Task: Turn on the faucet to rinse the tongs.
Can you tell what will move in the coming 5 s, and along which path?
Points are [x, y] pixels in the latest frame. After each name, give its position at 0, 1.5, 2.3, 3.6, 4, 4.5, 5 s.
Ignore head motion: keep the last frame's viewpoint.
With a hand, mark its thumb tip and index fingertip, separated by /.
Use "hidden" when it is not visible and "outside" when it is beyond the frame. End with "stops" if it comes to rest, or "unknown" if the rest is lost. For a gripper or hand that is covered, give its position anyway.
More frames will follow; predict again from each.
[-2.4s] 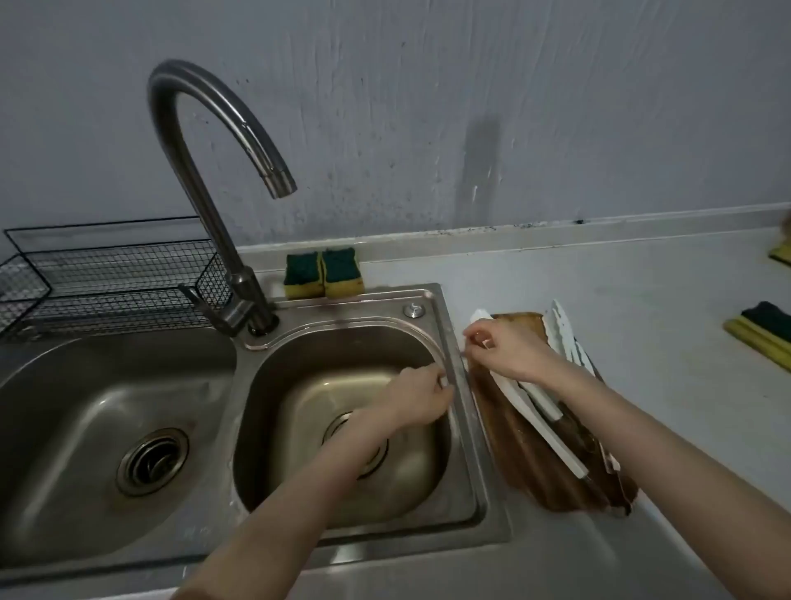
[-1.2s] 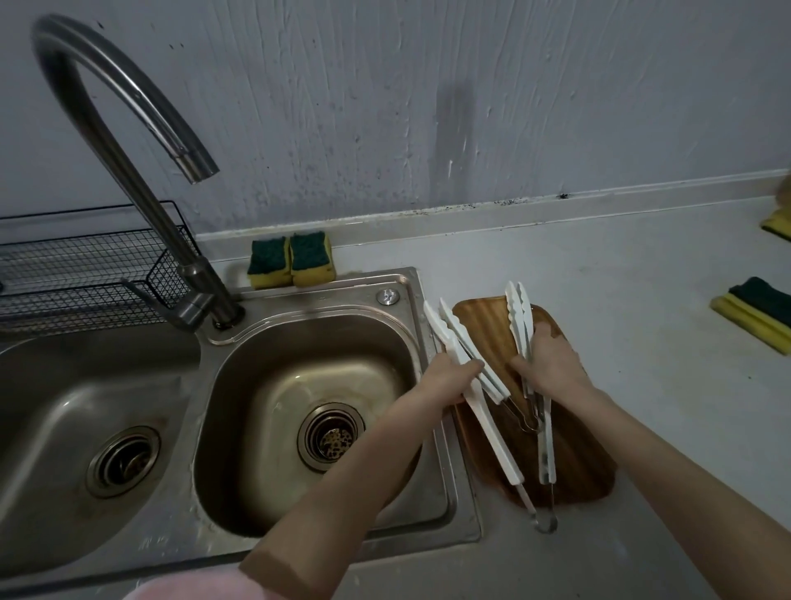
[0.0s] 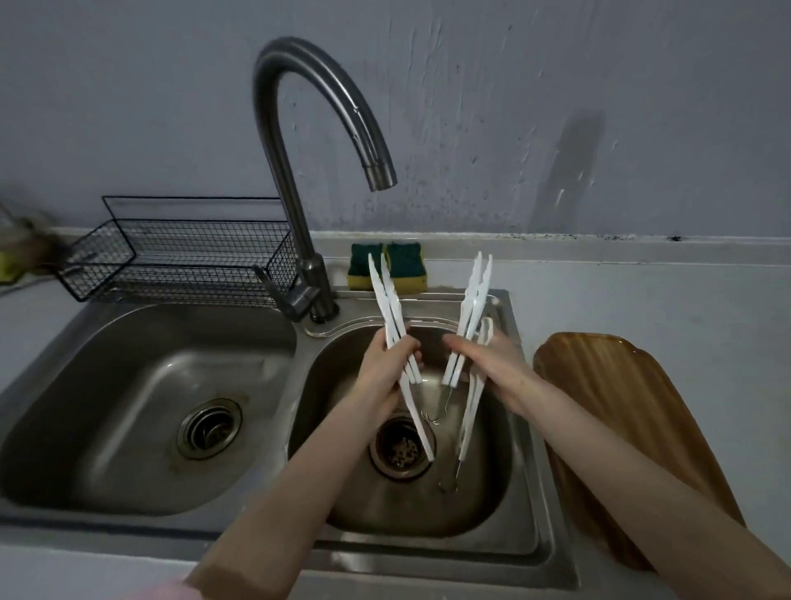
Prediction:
bunch of white tongs: [433, 353] [411, 349] [416, 358] [390, 340] [386, 360] [387, 364] [383, 357]
left hand: [418, 345]/[416, 330] [278, 275]/[254, 267] [272, 280]/[270, 284] [354, 355]/[395, 364] [388, 342]/[396, 367] [364, 327]/[374, 338] [382, 328]/[391, 338]
right hand: [440, 338]/[445, 333] [426, 361]/[428, 362] [430, 376]/[432, 368] [383, 355]/[393, 343] [376, 382]/[383, 355] [376, 368]/[383, 366] [387, 349]/[392, 357]

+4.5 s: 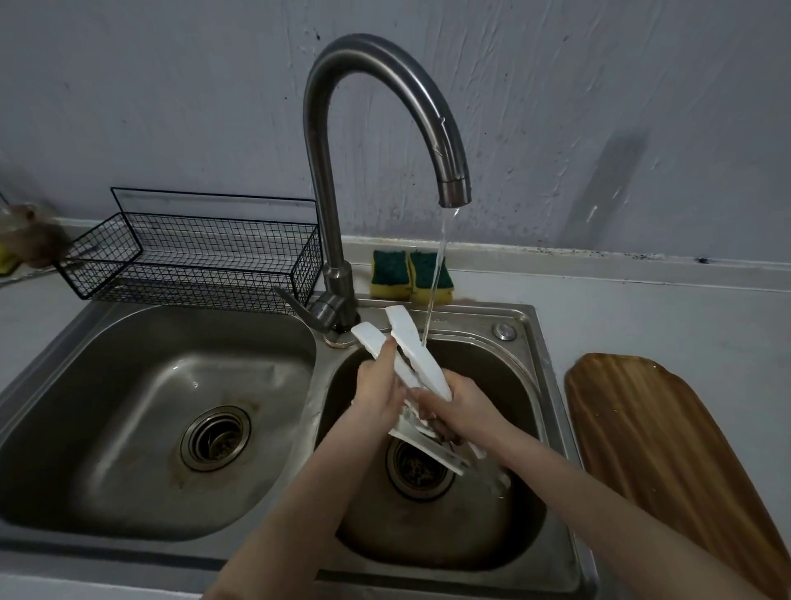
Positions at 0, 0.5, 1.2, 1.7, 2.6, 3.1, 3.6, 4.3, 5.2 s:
bunch of white tongs: [420, 384] [416, 375] [423, 401] [427, 399] [417, 382] [414, 382] [420, 378] [411, 378] [422, 375]
left hand: [392, 341]/[398, 351] [412, 344]/[417, 352] [410, 343]/[440, 364] [433, 352]/[446, 349] [405, 325]/[424, 329] [385, 318]/[409, 330] [406, 349]/[384, 342] [389, 373]/[391, 393] [391, 350]/[416, 357]
right hand: [409, 387]/[414, 384] [419, 367]/[421, 374] [425, 340]/[424, 333] [420, 334]/[432, 334] [444, 355]/[425, 378] [426, 367]/[414, 384] [429, 350]/[447, 348] [405, 330]/[397, 343] [414, 338]/[443, 320]

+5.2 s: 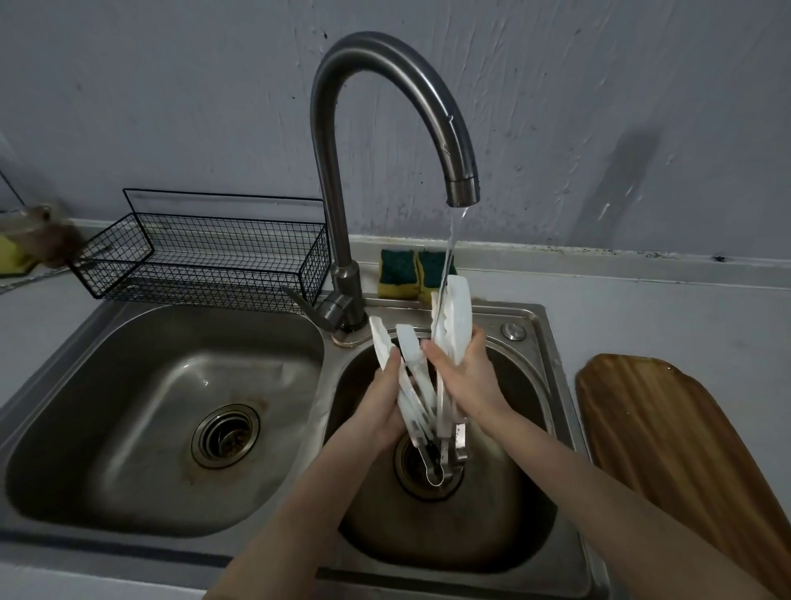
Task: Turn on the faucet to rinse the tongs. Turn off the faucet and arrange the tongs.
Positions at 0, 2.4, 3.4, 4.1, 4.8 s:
bunch of white tongs: [430, 375] [436, 356] [449, 360] [429, 364] [445, 399]
left hand: [399, 350]/[424, 357] [408, 340]/[419, 351] [294, 307]/[292, 307] [333, 294]/[287, 271] [382, 372]/[385, 364]
right hand: [422, 338]/[451, 320] [435, 323]/[437, 340] [455, 363]/[461, 367] [436, 364]/[443, 365] [428, 386]/[437, 389]

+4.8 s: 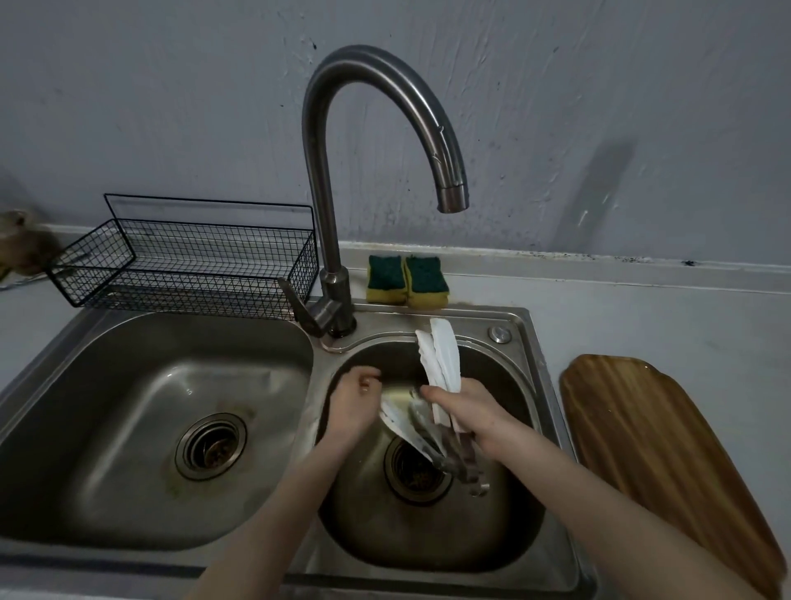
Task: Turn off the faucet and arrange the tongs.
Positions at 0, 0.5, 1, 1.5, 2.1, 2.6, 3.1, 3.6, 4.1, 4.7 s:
bunch of white tongs: [435, 402] [442, 420] [435, 420] [428, 442] [430, 441] [425, 427] [441, 432] [437, 439] [451, 432] [460, 419]
left hand: [372, 377]/[375, 368] [462, 443]/[460, 413] [450, 414]/[445, 388] [415, 347]/[433, 354] [429, 382]/[433, 359] [417, 381]/[428, 349] [426, 393]/[451, 366] [431, 394]/[426, 346] [427, 386]/[445, 367] [466, 395]/[427, 329]
right hand: [419, 389]/[427, 392] [436, 405]/[433, 404] [442, 385]/[434, 397] [426, 371]/[414, 379] [425, 380]/[425, 361] [414, 383]/[426, 353] [426, 387]/[434, 358] [431, 373]/[432, 345] [429, 381]/[438, 342] [424, 363]/[421, 316]

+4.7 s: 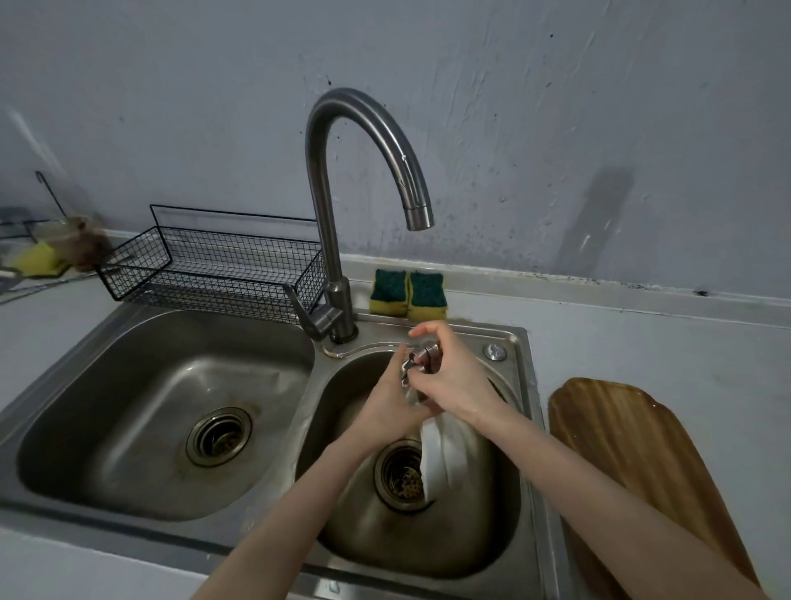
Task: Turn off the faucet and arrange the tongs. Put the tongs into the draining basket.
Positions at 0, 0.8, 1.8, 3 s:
bunch of white tongs: [435, 427] [322, 423] [215, 244] [262, 276]
left hand: [444, 404]/[416, 340] [314, 351]/[330, 347] [192, 170]/[198, 186] [245, 241]/[244, 257]
right hand: [403, 370]/[405, 326] [292, 361]/[313, 332] [189, 244]/[203, 211] [242, 285]/[261, 244]

